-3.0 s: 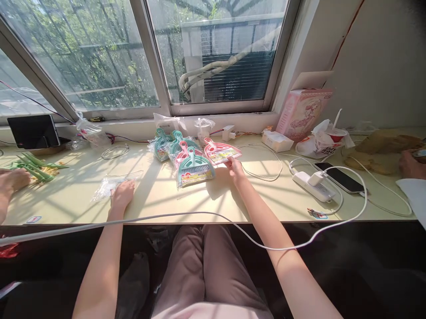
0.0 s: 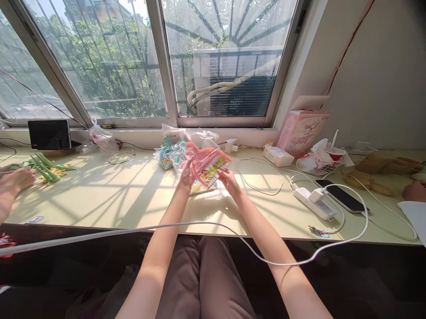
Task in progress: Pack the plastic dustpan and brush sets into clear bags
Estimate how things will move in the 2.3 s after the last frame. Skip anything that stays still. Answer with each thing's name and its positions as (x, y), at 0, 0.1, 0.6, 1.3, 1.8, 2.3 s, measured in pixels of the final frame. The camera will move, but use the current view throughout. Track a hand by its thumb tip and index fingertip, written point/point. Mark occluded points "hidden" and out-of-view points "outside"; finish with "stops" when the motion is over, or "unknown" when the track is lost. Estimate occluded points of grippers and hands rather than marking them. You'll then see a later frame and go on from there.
pink dustpan and brush set: (208, 166) (211, 163) (215, 159) (200, 159) (206, 170) (212, 168)
clear plastic bag: (196, 162) (204, 161) (213, 157) (200, 160) (205, 172) (211, 170)
left hand: (199, 158)/(202, 156) (204, 162)/(207, 159) (215, 172)/(212, 163) (198, 168)/(198, 166) (201, 172)/(200, 171) (210, 178)/(211, 169)
right hand: (216, 170)/(217, 169) (217, 169)/(219, 168) (220, 168)/(221, 167) (228, 162)/(228, 157) (225, 169)/(229, 172) (228, 162)/(231, 166)

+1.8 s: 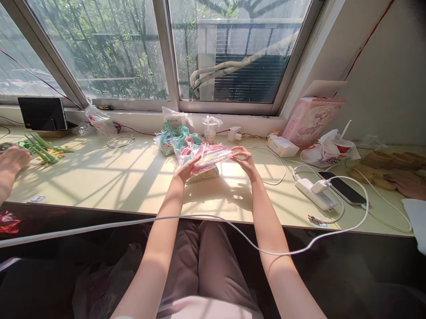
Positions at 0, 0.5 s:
left hand: (202, 158)/(201, 157) (212, 164)/(212, 156)

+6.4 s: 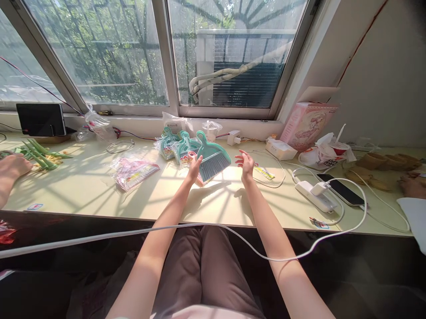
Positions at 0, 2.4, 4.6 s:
teal dustpan: hidden (188, 156) (205, 162)
teal hand brush: hidden (243, 172) (207, 163)
right hand: (241, 153)/(237, 154) (243, 158)/(250, 162) (253, 168)/(253, 169)

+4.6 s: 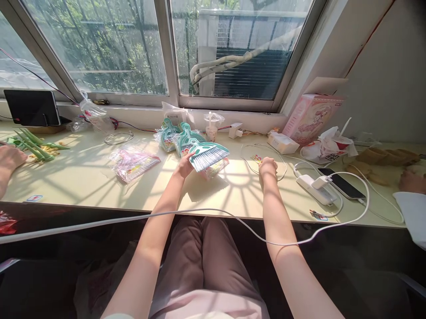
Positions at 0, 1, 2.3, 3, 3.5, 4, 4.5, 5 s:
teal dustpan: (207, 154) (205, 151) (217, 150) (230, 145) (213, 159) (214, 156) (215, 148) (215, 143)
teal hand brush: (208, 156) (205, 151) (217, 149) (230, 145) (214, 159) (214, 156) (216, 150) (217, 146)
colorful paper label: (261, 162) (211, 156) (223, 156) (233, 151) (221, 161) (216, 159) (220, 156) (223, 153)
clear plastic bag: (126, 158) (126, 158) hidden (184, 150) (185, 145) (204, 146) (211, 145) (216, 141)
right hand: (255, 161)/(255, 163) (215, 159)/(213, 160) (223, 155)/(224, 155) (231, 151)/(235, 153) (221, 161)/(224, 159) (216, 159)/(219, 159) (219, 154)/(221, 157) (220, 155)/(223, 156)

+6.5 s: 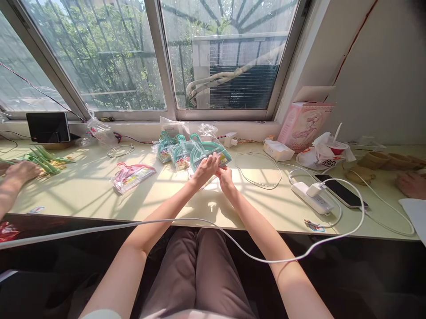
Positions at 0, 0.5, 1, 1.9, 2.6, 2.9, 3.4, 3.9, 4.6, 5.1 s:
teal dustpan: (208, 152) (217, 150) (222, 149) (215, 151) (194, 162) (202, 154) (216, 152) (197, 150) (210, 156) (216, 155)
teal hand brush: (208, 152) (218, 152) (222, 150) (216, 152) (196, 163) (204, 156) (216, 153) (197, 150) (210, 157) (216, 156)
colorful paper label: (222, 159) (224, 159) (228, 159) (218, 161) (199, 169) (206, 162) (218, 160) (200, 155) (210, 166) (215, 164)
clear plastic bag: (208, 150) (217, 148) (222, 148) (215, 151) (193, 162) (202, 154) (215, 151) (196, 150) (210, 158) (216, 157)
left hand: (213, 167)/(222, 156) (212, 165)/(217, 161) (212, 168)/(214, 161) (209, 157)/(211, 158) unknown
right hand: (213, 165)/(216, 165) (220, 162)/(223, 163) (224, 160)/(227, 161) (222, 160)/(224, 160) (205, 169)/(206, 167) (212, 164)/(213, 163) (221, 159)/(221, 161) (222, 160)/(220, 153) (224, 160)/(226, 159) (228, 161)/(231, 159)

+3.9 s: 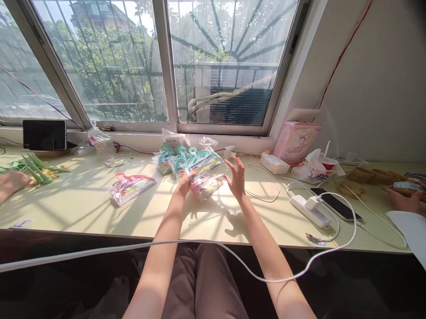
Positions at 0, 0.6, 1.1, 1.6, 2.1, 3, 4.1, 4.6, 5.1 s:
teal dustpan: (202, 162) (215, 168) (221, 168) (214, 166) (170, 173) (133, 186) stops
teal hand brush: (202, 162) (215, 169) (221, 169) (214, 168) (171, 174) (133, 186) stops
colorful paper label: (206, 167) (216, 178) (221, 177) (215, 176) (172, 183) (137, 191) stops
clear plastic bag: (202, 162) (215, 170) (221, 170) (215, 168) (170, 175) (133, 188) stops
pink dustpan and brush set: (206, 185) (206, 185) (206, 185) (206, 185) (206, 185) (206, 185) (197, 170) (204, 173) (204, 173)
clear plastic bag: (206, 186) (206, 186) (206, 186) (206, 186) (206, 186) (206, 186) (196, 171) (204, 173) (202, 173)
left hand: (199, 173)/(197, 170) (212, 181)/(211, 173) (217, 188)/(211, 166) (203, 176)/(190, 166) (163, 185)/(159, 183) (141, 187)/(130, 179) (192, 170)/(186, 165) (198, 170)/(200, 170) (192, 166)/(196, 166)
right hand: (224, 172)/(222, 165) (226, 172)/(228, 171) (229, 174)/(232, 171) (224, 174)/(230, 171) (213, 177)/(210, 176) (219, 180)/(220, 177) (210, 185)/(210, 188) (216, 175)/(219, 179) (214, 177)/(217, 179)

